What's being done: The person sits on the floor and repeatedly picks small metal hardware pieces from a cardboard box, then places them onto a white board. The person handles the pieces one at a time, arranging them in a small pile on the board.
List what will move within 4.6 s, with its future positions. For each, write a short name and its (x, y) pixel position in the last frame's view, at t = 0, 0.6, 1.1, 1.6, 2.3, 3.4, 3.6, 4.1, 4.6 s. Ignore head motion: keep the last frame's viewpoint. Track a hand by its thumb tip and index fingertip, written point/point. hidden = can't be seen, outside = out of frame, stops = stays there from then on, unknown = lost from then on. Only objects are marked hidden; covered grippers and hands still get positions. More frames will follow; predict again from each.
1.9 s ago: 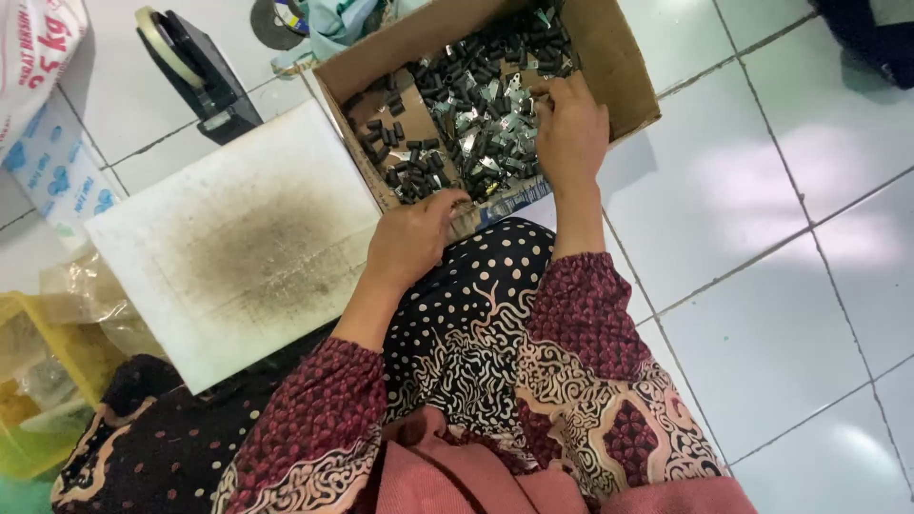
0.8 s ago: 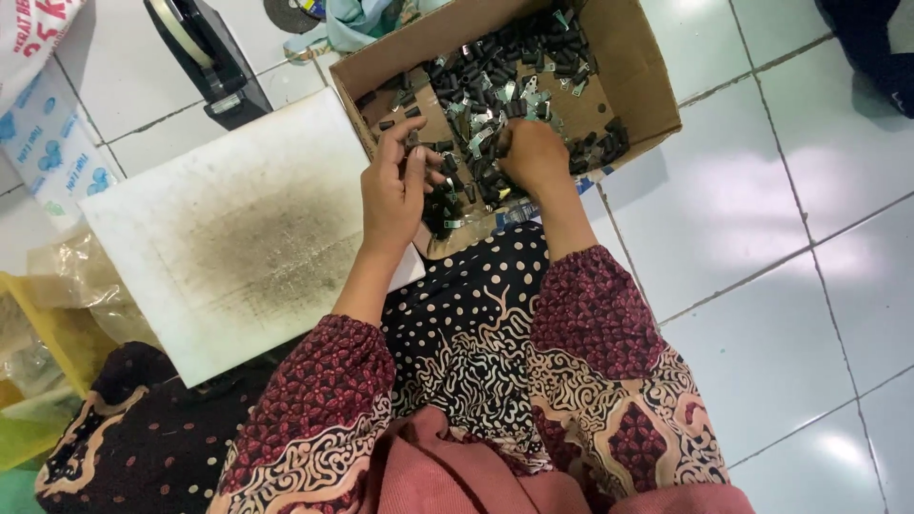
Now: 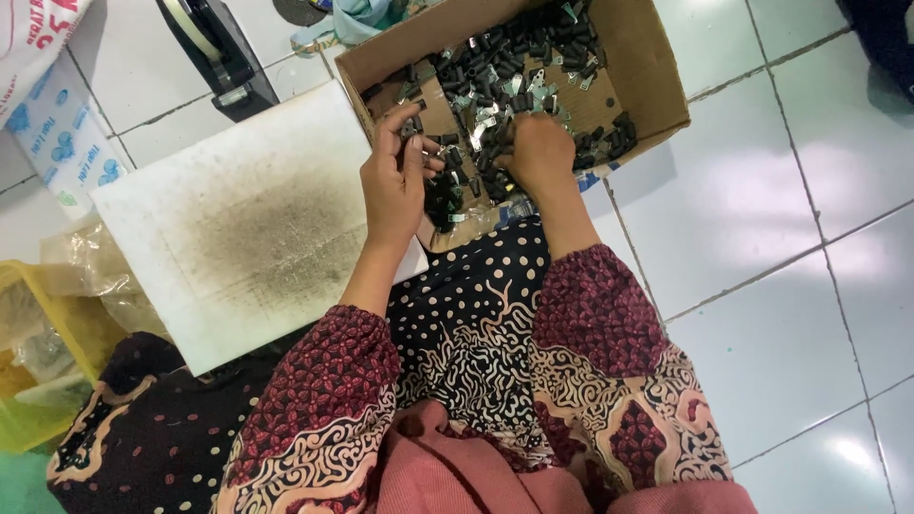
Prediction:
bunch of flat silver metal plates: (410, 130) (396, 127) (397, 125) (398, 127) hidden (439, 144) stops
left hand: (409, 137)/(414, 108) (403, 134)/(401, 107) (402, 134)/(400, 107) (406, 134)/(403, 108) (446, 173)/(466, 154) (449, 151)/(454, 127) stops
right hand: (501, 163)/(510, 142) (444, 225)/(419, 168) (497, 116)/(488, 105) (520, 129)/(533, 97) (554, 134)/(519, 79) (537, 118)/(563, 62) (525, 121)/(526, 95) (546, 76)/(553, 68) (516, 131)/(529, 110)

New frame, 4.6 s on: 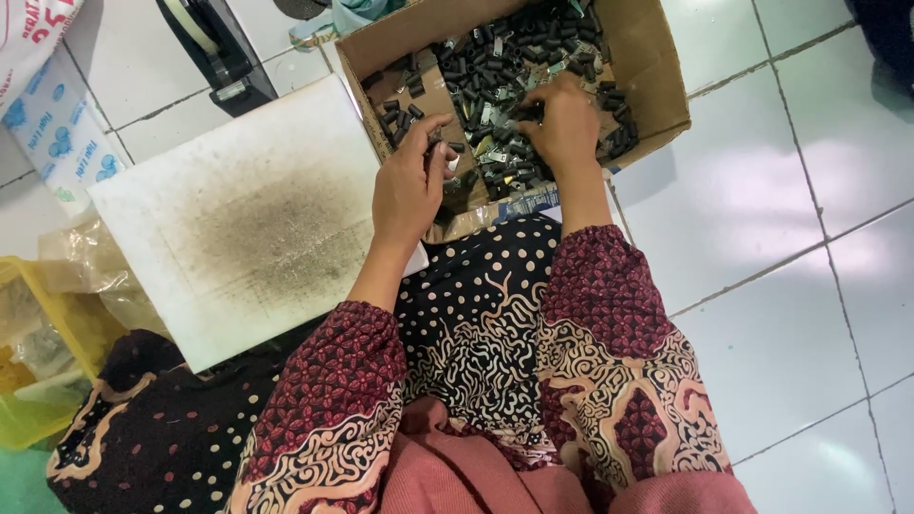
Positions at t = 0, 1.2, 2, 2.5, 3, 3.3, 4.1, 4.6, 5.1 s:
bunch of flat silver metal plates: (434, 138) (427, 134) (422, 127) (425, 127) (425, 128) (424, 128) (428, 125) (423, 132) (413, 136)
left hand: (443, 144)/(449, 120) (440, 141)/(440, 111) (432, 130)/(430, 93) (437, 135)/(439, 110) (437, 137)/(438, 113) (437, 135)/(437, 110) (438, 132)/(436, 109) (440, 134)/(439, 126) (422, 137)/(426, 129)
right hand: (515, 127)/(528, 105) (510, 141)/(510, 126) (442, 137)/(443, 120) (525, 88)/(544, 94) (536, 90)/(538, 82) (529, 75)/(532, 78) (454, 136)/(456, 124) (523, 85)/(531, 85) (527, 82)/(528, 76)

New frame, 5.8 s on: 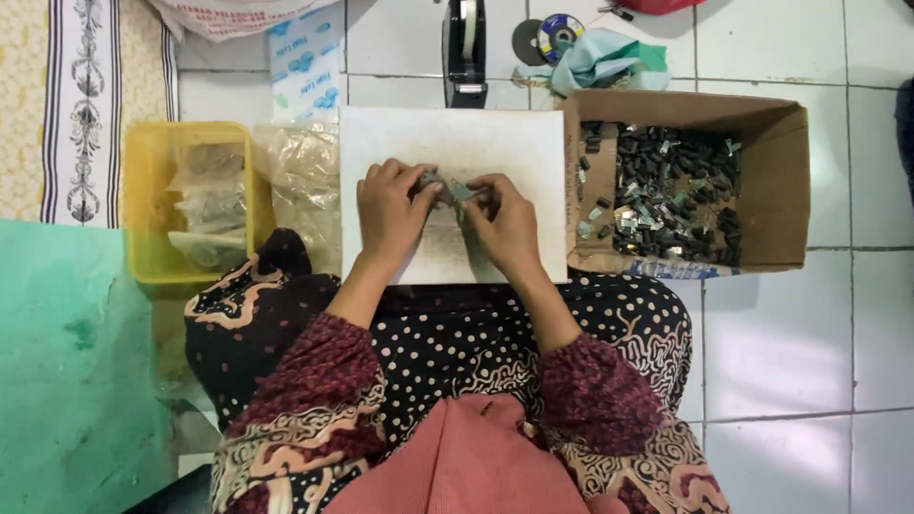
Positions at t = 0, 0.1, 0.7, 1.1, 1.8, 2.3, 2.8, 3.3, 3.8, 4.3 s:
left hand: (439, 183)/(432, 173) (436, 181)/(427, 163) (429, 178)/(422, 154) (578, 228)/(580, 186) (611, 241)/(618, 218) (611, 241)/(619, 218) (615, 242)/(620, 218) (650, 192)/(663, 162) (644, 197)/(656, 172) (645, 195)/(658, 172)
right hand: (465, 205)/(469, 186) (457, 201)/(463, 180) (457, 198)/(459, 174) (638, 200)/(653, 174) (629, 179)/(626, 144) (693, 182)/(687, 178) (669, 186)/(667, 173) (669, 181)/(673, 168) (675, 172)/(667, 151) (685, 174)/(687, 167)

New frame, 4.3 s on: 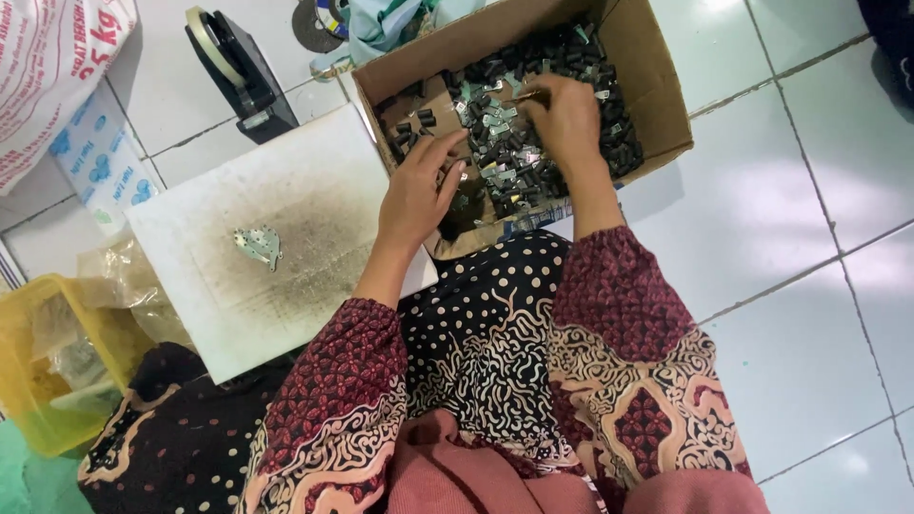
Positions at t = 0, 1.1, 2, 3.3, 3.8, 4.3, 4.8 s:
small stack of silver metal plates: hidden (448, 154) (448, 157) (436, 146) stops
left hand: (462, 163)/(465, 130) (450, 167)/(456, 146) (451, 163)/(462, 148) (441, 144)/(434, 109) (446, 148)/(439, 108) (441, 146)/(440, 125) (445, 150)/(441, 124)
right hand: (520, 104)/(519, 95) (523, 132)/(563, 59) (515, 119)/(526, 81) (446, 174)/(450, 165) (487, 118)/(496, 90) (493, 118)/(476, 116) (449, 165)/(459, 142)

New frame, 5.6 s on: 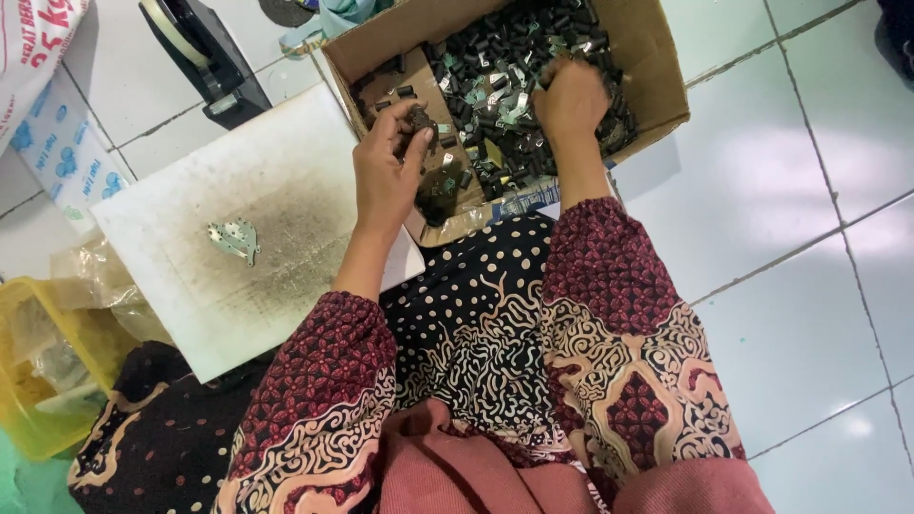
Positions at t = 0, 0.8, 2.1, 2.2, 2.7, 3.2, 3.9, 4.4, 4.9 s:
small stack of silver metal plates: (420, 121) (401, 157) (202, 251) (204, 249) (187, 248) (191, 246) (241, 237) (277, 222) (277, 226)
left hand: (430, 130)/(424, 102) (411, 169)/(392, 138) (184, 273)/(175, 257) (186, 271)/(177, 256) (163, 270)/(161, 256) (173, 271)/(156, 251) (211, 281)/(173, 252) (212, 276)/(189, 261) (438, 190)/(435, 148)
right hand: (544, 100)/(542, 87) (509, 83)/(515, 72) (185, 291)/(174, 261) (188, 285)/(186, 263) (236, 242)/(228, 224) (247, 240)/(238, 218) (235, 238)/(229, 220) (264, 219)/(260, 200) (517, 131)/(517, 107)

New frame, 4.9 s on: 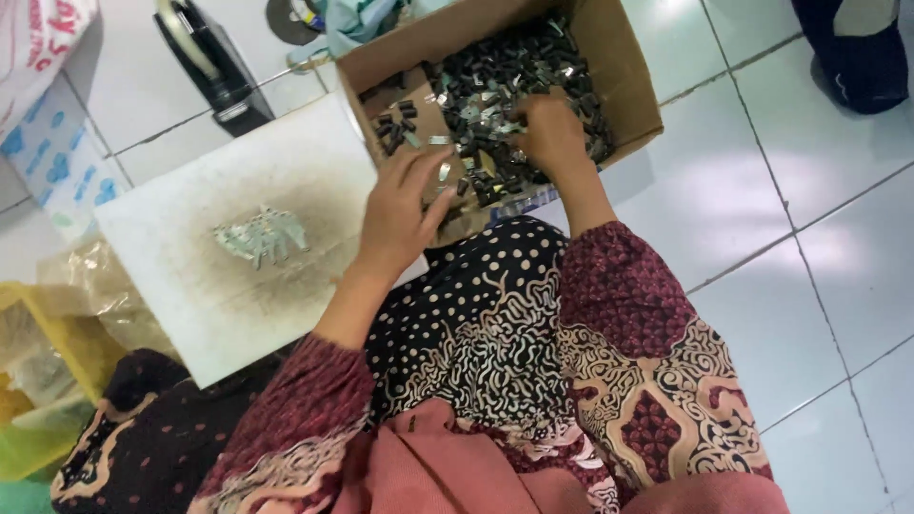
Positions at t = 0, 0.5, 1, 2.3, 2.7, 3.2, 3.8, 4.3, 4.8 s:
few small silver metal pieces: hidden hidden (484, 116) (438, 132) (440, 132) (437, 132) (434, 135) (423, 130) (436, 128)
left hand: (455, 186)/(451, 148) (485, 129)/(477, 100) (487, 133)/(479, 103) (447, 132)/(455, 110) (447, 132)/(455, 110) (449, 135)/(451, 114) (446, 134)/(450, 116) (439, 133)/(436, 106) (438, 130)/(438, 119)
right hand: (514, 142)/(513, 120) (520, 108)/(523, 101) (495, 114)/(494, 107) (522, 163)/(510, 163) (509, 136)/(486, 132) (535, 101)/(514, 94) (505, 174)/(503, 161) (481, 129)/(475, 122) (453, 133)/(448, 128)

